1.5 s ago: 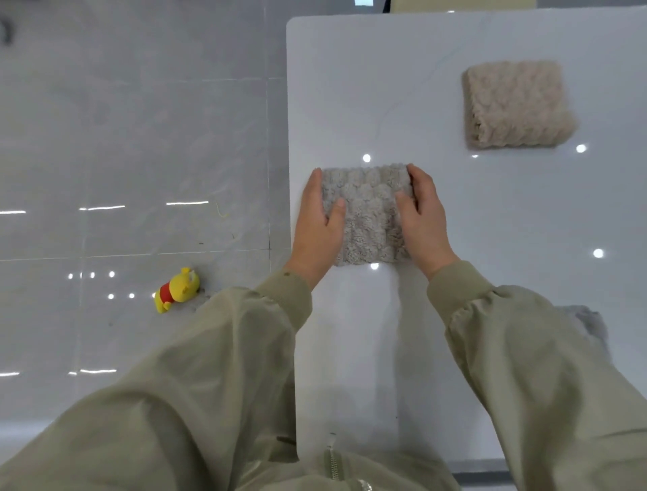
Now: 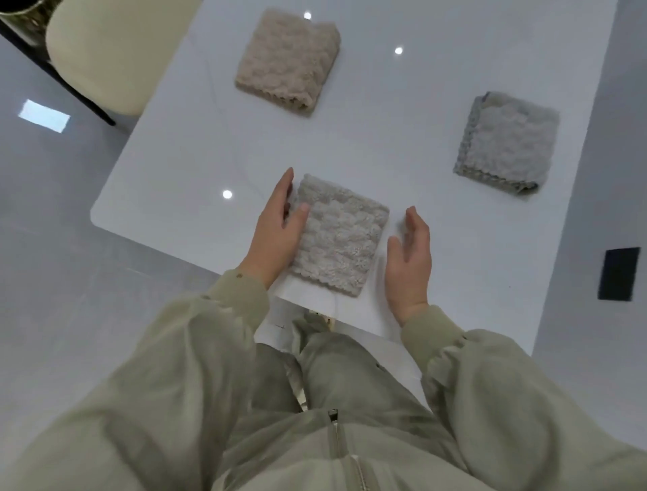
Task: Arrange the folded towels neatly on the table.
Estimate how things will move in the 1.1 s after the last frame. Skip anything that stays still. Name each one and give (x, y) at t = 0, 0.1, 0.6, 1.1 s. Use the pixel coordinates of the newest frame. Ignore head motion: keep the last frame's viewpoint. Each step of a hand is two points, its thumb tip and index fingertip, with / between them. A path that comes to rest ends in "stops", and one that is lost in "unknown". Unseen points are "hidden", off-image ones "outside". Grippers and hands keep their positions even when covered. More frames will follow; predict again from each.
left hand: (304, 203)/(290, 171) (306, 202)/(293, 170) (314, 203)/(306, 172) (317, 200)/(316, 163)
right hand: (392, 239)/(407, 211) (384, 233)/(399, 209) (369, 227)/(392, 209) (361, 225)/(388, 206)

